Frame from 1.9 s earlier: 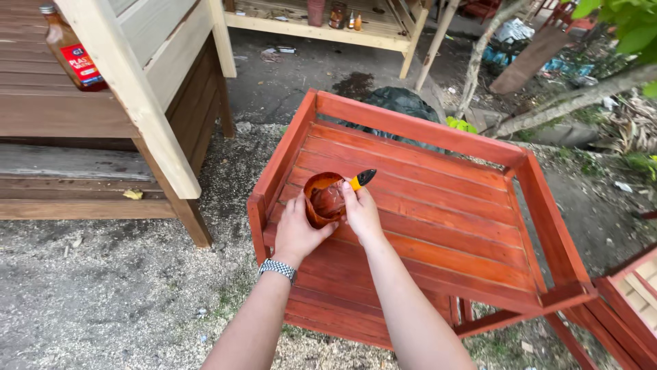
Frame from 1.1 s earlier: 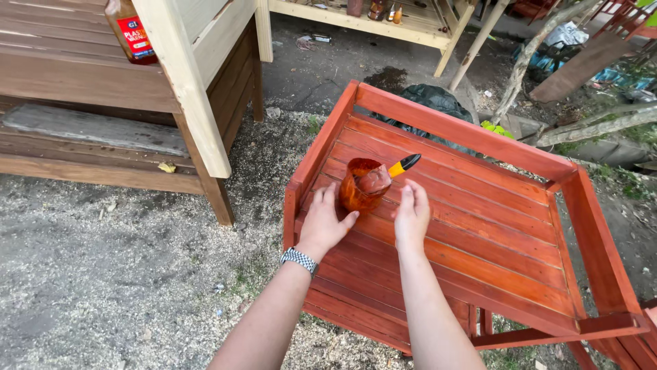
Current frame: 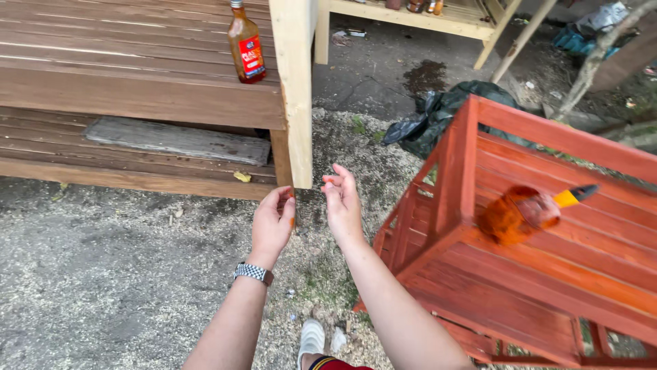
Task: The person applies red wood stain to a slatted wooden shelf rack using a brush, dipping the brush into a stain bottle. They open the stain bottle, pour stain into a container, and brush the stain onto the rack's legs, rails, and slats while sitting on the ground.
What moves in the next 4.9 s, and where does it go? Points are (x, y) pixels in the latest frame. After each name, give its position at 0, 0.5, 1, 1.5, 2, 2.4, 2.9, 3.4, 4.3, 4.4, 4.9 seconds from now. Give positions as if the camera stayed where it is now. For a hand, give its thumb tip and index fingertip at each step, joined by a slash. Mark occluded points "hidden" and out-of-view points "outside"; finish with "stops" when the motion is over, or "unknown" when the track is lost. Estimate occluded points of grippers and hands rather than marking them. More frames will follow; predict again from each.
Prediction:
glass stain bottle with red label: (246, 48) (246, 48) (246, 48) (221, 46) (258, 112) (318, 208) (368, 321) (416, 357) outside outside (485, 335)
small silver bottle cap: (237, 3) (237, 3) (237, 3) (212, 11) (257, 41) hidden hidden hidden hidden outside (608, 336)
left hand: (293, 199)/(289, 189) (242, 108)/(238, 100) (227, 50)/(196, 31) (222, 49)/(210, 37) (246, 106)/(253, 94) (302, 212)/(322, 189) (358, 332)/(382, 318) (411, 362)/(437, 359) outside outside (492, 347)/(505, 332)
right hand: (330, 186)/(334, 167) (274, 97)/(279, 84) (255, 79)/(265, 67) (263, 106)/(273, 95) (307, 117)/(307, 110) (350, 170)/(359, 198) (432, 303)/(430, 344) (483, 351)/outside outside outside (579, 329)/(581, 320)

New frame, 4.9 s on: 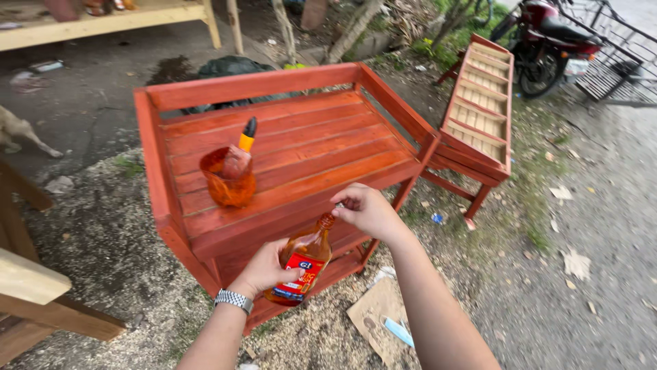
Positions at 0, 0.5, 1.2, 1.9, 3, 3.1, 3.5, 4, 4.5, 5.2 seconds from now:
glass stain bottle with red label: (302, 265) (250, 243) (264, 213) (278, 188) (286, 168) (286, 168) (286, 164) (283, 159) (278, 152) (274, 147)
small silver bottle cap: (338, 208) (294, 182) (275, 181) stops
left hand: (303, 274)/(307, 251) (254, 251)/(251, 226) (267, 220)/(258, 196) (252, 193)/(238, 183) (243, 187)/(198, 168) (243, 185)/(198, 169) (242, 186)/(197, 170) (240, 187)/(194, 171) (238, 183)/(191, 169) (239, 180)/(194, 166)
right hand: (336, 212)/(335, 204) (293, 188)/(301, 172) (285, 172)/(290, 153) (276, 195)/(277, 162) (287, 184)/(273, 153) (287, 182)/(270, 152) (291, 177)/(266, 150) (281, 175)/(256, 146) (273, 168)/(246, 142) (269, 163)/(240, 139)

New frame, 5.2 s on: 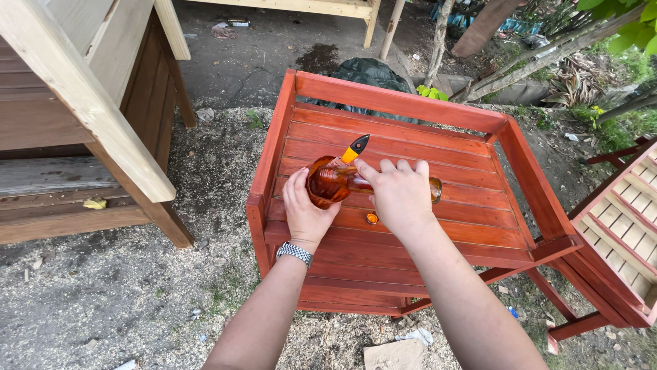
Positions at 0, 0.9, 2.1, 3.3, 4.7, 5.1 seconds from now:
orange-stained plastic cup: (327, 182) (328, 182) (327, 181) (318, 176) (309, 175) (309, 175)
glass stain bottle with red label: (388, 185) (390, 184) (389, 180) (369, 196) (303, 256) (208, 315)
small silver bottle cap: (373, 218) (373, 218) (373, 218) hidden (348, 227) (260, 268)
left hand: (338, 198)/(306, 169) (339, 198)/(305, 169) (339, 196)/(304, 167) (335, 193)/(291, 162) (310, 257)/(301, 227) (222, 317)/(224, 274)
right hand: (375, 198)/(359, 163) (378, 200)/(361, 165) (381, 191)/(359, 162) (361, 201)/(376, 173) (348, 231)/(349, 219) (271, 272)/(265, 251)

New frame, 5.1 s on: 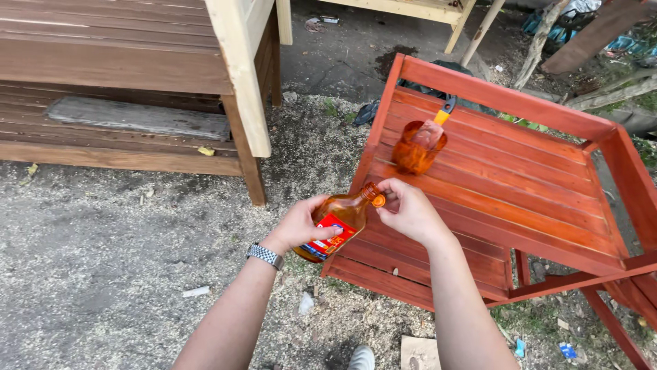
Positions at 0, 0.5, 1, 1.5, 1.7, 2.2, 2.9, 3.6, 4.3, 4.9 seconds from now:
glass stain bottle with red label: (333, 227) (247, 240) (191, 201) (175, 122) (173, 108) (154, 52) (178, 27) (181, 41) stops
small silver bottle cap: (379, 200) (284, 202) (213, 158) (182, 70) (180, 60) (145, 1) outside outside stops
left hand: (340, 233)/(341, 205) (250, 249)/(256, 221) (195, 204)/(199, 182) (182, 124)/(183, 108) (178, 109)/(177, 93) (157, 56)/(151, 40) (180, 33)/(179, 17) (155, 46)/(146, 33) (251, 129)/(257, 124) (325, 176)/(331, 170)
right hand: (379, 211)/(377, 193) (297, 215)/(287, 193) (232, 172)/(228, 162) (195, 88)/(199, 86) (190, 73)/(200, 71) (174, 12)/(186, 27) (195, 43)/(212, 35) (201, 56)/(214, 49) (270, 140)/(282, 133) (349, 197)/(362, 189)

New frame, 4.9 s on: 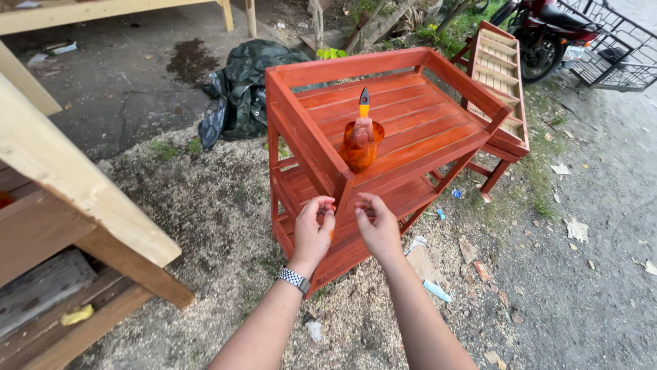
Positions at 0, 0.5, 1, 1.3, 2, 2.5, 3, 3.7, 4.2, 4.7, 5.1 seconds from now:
orange-stained plastic cup: (361, 146) (361, 146) (367, 133) (355, 122) (263, 229) (222, 219) (221, 209) (242, 203) (239, 200) (229, 210) (227, 210)
paintbrush with yellow and black handle: (363, 115) (363, 115) (373, 104) (366, 85) (270, 218) (246, 198) (241, 205) (265, 213) (277, 206) (282, 183) (283, 166)
left hand: (332, 210)/(332, 201) (332, 167)/(333, 158) (309, 167)/(309, 158) (303, 167)/(308, 156) (223, 221)/(257, 203) (182, 215)/(217, 204) (190, 200)/(219, 200) (216, 195)/(237, 197) (212, 198)/(233, 200) (204, 206)/(223, 211) (202, 207)/(222, 210)
right hand: (358, 210)/(360, 196) (358, 162)/(402, 137) (358, 140)/(405, 108) (350, 146)/(408, 92) (268, 229)/(271, 197) (248, 190)/(252, 189) (261, 200)/(252, 202) (278, 219)/(274, 213) (282, 218)/(284, 213) (285, 191)/(286, 188) (284, 172)/(286, 169)

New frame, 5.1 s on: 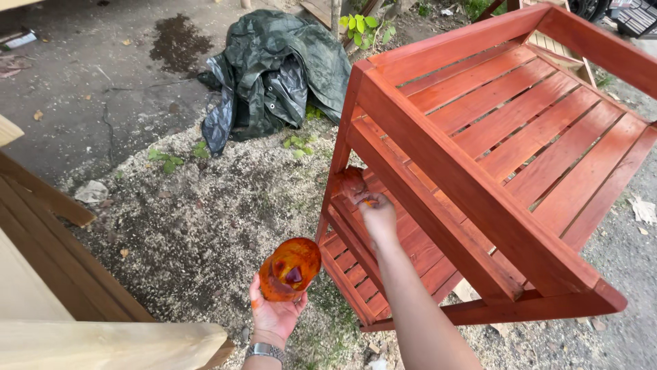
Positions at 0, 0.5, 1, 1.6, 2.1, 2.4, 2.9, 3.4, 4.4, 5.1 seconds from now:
orange-stained plastic cup: (291, 269) (285, 279) (290, 274) (299, 272) (292, 281) (288, 282) (284, 284) (280, 284) (274, 287) (269, 274)
paintbrush with yellow and black handle: (359, 193) (368, 195) (368, 189) (356, 209) (360, 213) (367, 205) (357, 214) (340, 221) (316, 272) (311, 254)
left hand: (257, 274)/(279, 266) (252, 283)/(275, 274) (256, 279)/(280, 269) (265, 276)/(288, 267) (259, 284)/(282, 277) (255, 285)/(279, 277) (250, 288)/(275, 280) (245, 288)/(271, 280) (244, 295)/(266, 284) (245, 286)/(264, 268)
right hand: (360, 202)/(362, 196) (372, 210)/(374, 204) (369, 207)/(371, 199) (360, 225)/(359, 218) (361, 224)/(362, 221) (366, 217)/(366, 214) (354, 223)/(355, 220) (339, 228)/(342, 225) (312, 280)/(312, 281) (306, 266)/(318, 257)

